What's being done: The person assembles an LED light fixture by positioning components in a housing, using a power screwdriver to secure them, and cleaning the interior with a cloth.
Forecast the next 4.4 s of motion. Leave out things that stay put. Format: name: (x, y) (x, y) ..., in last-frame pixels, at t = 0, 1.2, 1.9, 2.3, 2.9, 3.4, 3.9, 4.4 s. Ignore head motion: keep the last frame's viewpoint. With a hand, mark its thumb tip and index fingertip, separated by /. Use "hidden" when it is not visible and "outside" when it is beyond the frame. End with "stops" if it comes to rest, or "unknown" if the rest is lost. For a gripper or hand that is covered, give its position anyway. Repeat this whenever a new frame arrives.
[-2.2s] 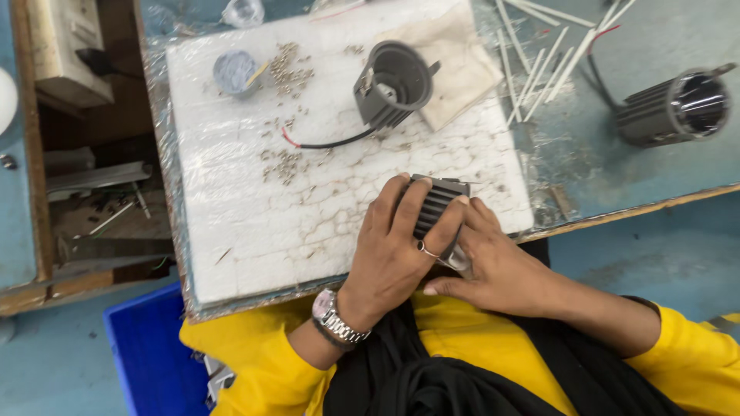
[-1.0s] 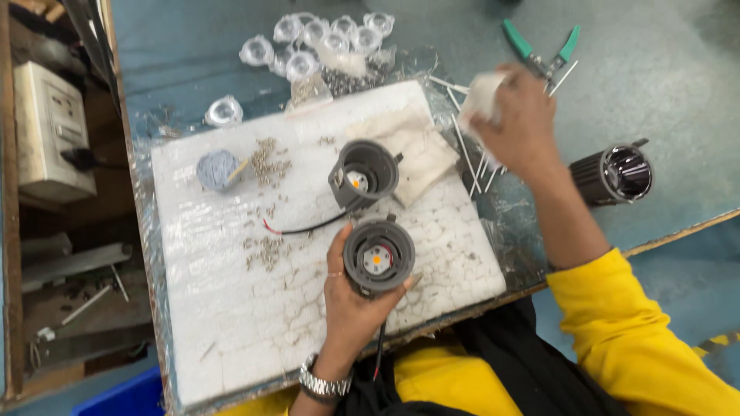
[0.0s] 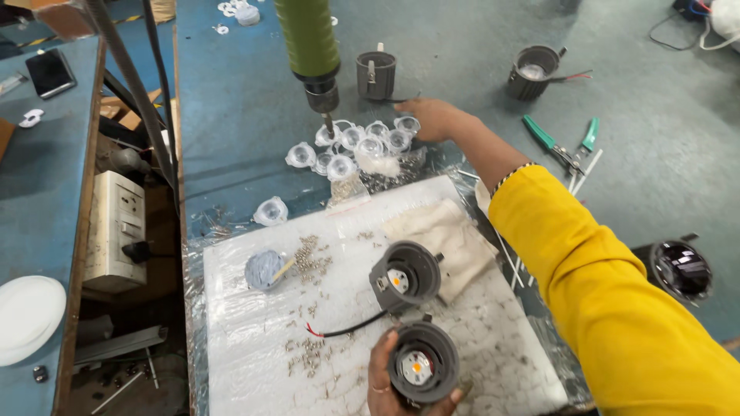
dark gray finned LED housing: (422, 363) (434, 410) stops
clear plastic lens: (406, 125) (489, 331) (486, 377) (501, 385) (500, 391) outside outside outside
left hand: (454, 384)/(394, 334) (468, 402)/(470, 387) outside outside outside outside outside outside
right hand: (417, 135)/(395, 107) (502, 364)/(477, 303) outside/(511, 392) (500, 404)/(518, 404) (504, 402)/(520, 410) outside outside outside

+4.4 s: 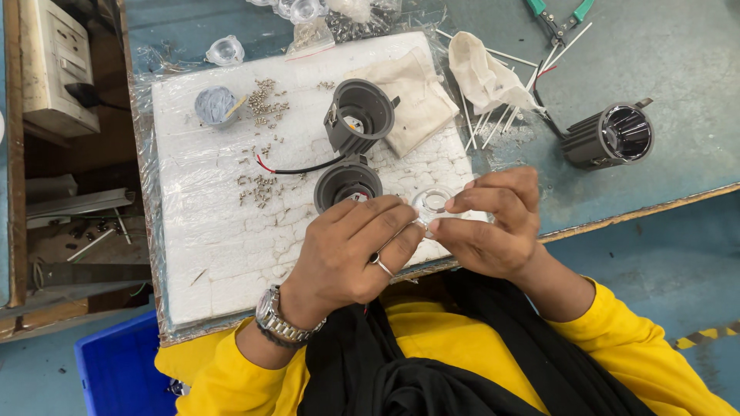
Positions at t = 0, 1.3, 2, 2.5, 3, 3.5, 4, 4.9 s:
clear plastic lens: (434, 206) (456, 230) (455, 223) (437, 207) (436, 208) (426, 198) (415, 177) (392, 167)
left hand: (408, 242)/(414, 226) (421, 237)/(416, 230) (421, 238)/(422, 231) (406, 227)/(412, 219) (407, 227)/(415, 217) (404, 215)/(406, 208) (410, 193)/(407, 180) (372, 207)/(322, 160)
right hand: (425, 223)/(437, 227) (453, 236)/(484, 236) (462, 230)/(481, 216) (448, 221)/(468, 202) (452, 207)/(463, 210) (438, 217)/(466, 197) (408, 188)/(426, 165) (387, 187)/(401, 144)

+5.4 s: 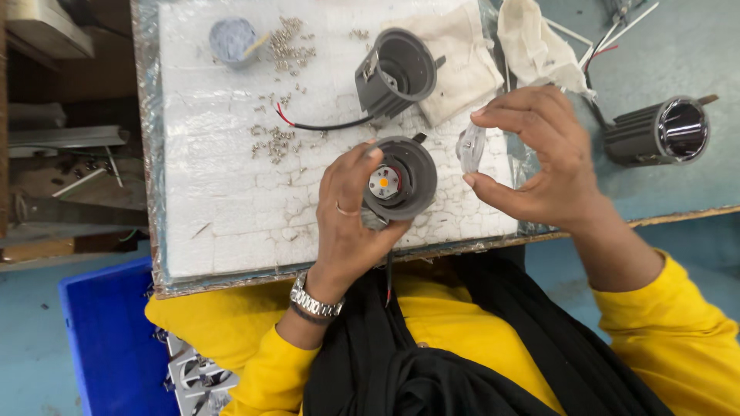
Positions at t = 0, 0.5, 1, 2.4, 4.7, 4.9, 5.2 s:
dark gray finned LED housing: (397, 179) (385, 198) (379, 199) (386, 195) (378, 196) (370, 187) (359, 181)
clear plastic lens: (471, 147) (402, 196) (382, 197) (380, 199) (375, 197) (365, 188) (354, 183)
left hand: (409, 210)/(375, 153) (412, 219)/(357, 181) (412, 221)/(355, 182) (411, 214)/(373, 180) (401, 230)/(375, 196) (388, 222)/(369, 187) (378, 216)/(358, 181)
right hand: (472, 170)/(481, 120) (413, 223)/(402, 184) (395, 225)/(388, 193) (424, 202)/(404, 184) unknown

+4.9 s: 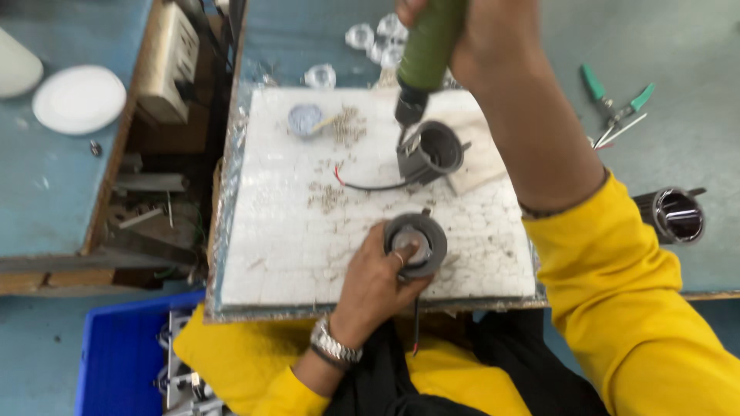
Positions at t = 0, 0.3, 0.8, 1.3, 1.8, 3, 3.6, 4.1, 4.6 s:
clear plastic lens: (410, 245) (401, 240) (401, 240) (400, 239) (401, 240) (403, 241) (401, 238) stops
green power screwdriver: hidden (515, 128) (492, 133) (483, 134) (483, 134) (532, 156) (527, 172) (513, 181) (500, 169)
left hand: (427, 276)/(414, 244) (419, 270)/(405, 238) (418, 269)/(406, 236) (417, 269)/(406, 234) (417, 270)/(406, 236) (419, 273)/(406, 237) (418, 272)/(405, 235) (419, 271)/(406, 236) (425, 268)/(387, 203)

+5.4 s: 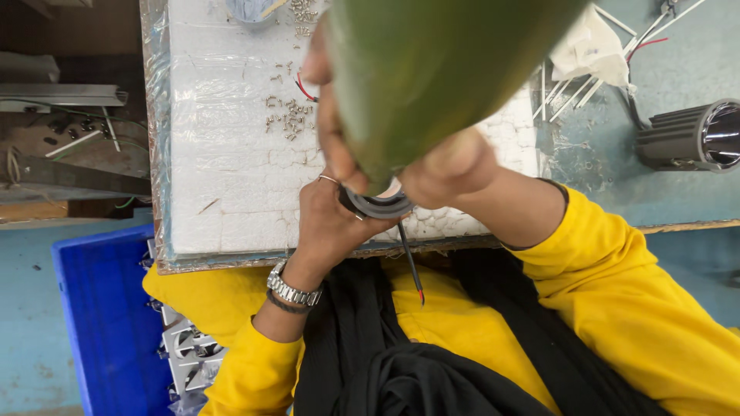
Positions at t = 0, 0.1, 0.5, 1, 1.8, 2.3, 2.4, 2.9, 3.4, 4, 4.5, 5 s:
dark gray finned LED housing: (379, 199) (380, 204) (384, 193) (388, 173) (388, 177) (398, 176) (391, 183) (377, 172) (382, 169) (383, 171) (385, 177) (391, 187)
clear plastic lens: (390, 188) (390, 188) (393, 187) (384, 176) (383, 180) (386, 181) (377, 183) (371, 177) (377, 175) (378, 176) (378, 182) (378, 185)
green power screwdriver: (434, 69) (388, 68) (462, 48) (532, 5) (503, 4) outside outside (659, 8) (589, 51) (590, 73) (609, 24) outside
left hand: (406, 211)/(368, 159) (405, 211)/(369, 163) (409, 210)/(376, 143) (412, 207)/(373, 126) (411, 208)/(373, 133) (409, 214)/(368, 139) (406, 215)/(347, 139) (404, 209)/(359, 127) (408, 204)/(368, 124) (411, 207)/(370, 126) (406, 211)/(369, 128) (412, 216)/(373, 135)
right hand: (459, 162)/(320, 78) (439, 178)/(295, 101) (484, 166)/(356, 64) (626, 57)/(451, 28) (545, 62)/outside outside unknown

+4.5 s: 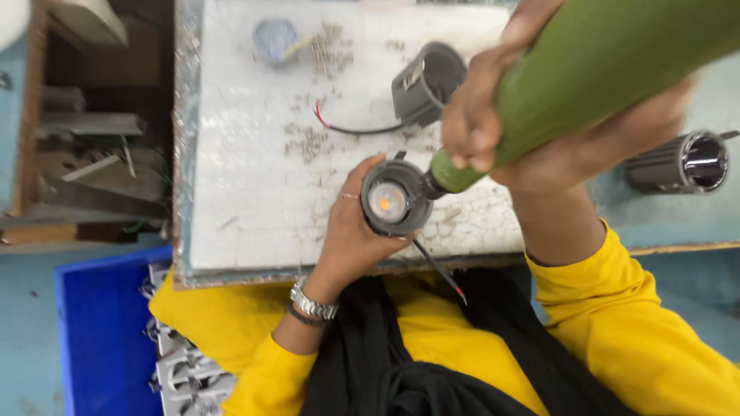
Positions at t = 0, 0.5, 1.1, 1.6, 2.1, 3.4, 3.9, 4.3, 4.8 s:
dark gray finned LED housing: (395, 198) (401, 206) (644, 151) (606, 158) (688, 76) (721, 78) stops
dark gray finned LED housing: (428, 84) (428, 84) (428, 84) (428, 84) (428, 84) (460, 209) (453, 205) (448, 205) (453, 209)
clear plastic lens: (387, 202) (388, 205) (477, 183) (573, 159) hidden hidden hidden hidden hidden
green power screwdriver: (584, 69) outside hidden hidden hidden hidden hidden hidden hidden
left hand: (414, 230)/(379, 154) (419, 234)/(384, 160) (539, 235)/(537, 144) (479, 217)/(467, 153) (476, 217)/(468, 157) (481, 249)/(448, 150) (463, 244)/(455, 161) (460, 242)/(449, 163) (480, 245)/(444, 156)
right hand: (708, 92)/(527, 80) outside (556, 200)/(711, 119) (515, 199)/(638, 144) (665, 78)/(720, 60) (534, 154)/(567, 105) (532, 159)/(563, 111) (533, 162)/(562, 117) (531, 164)/(561, 119)

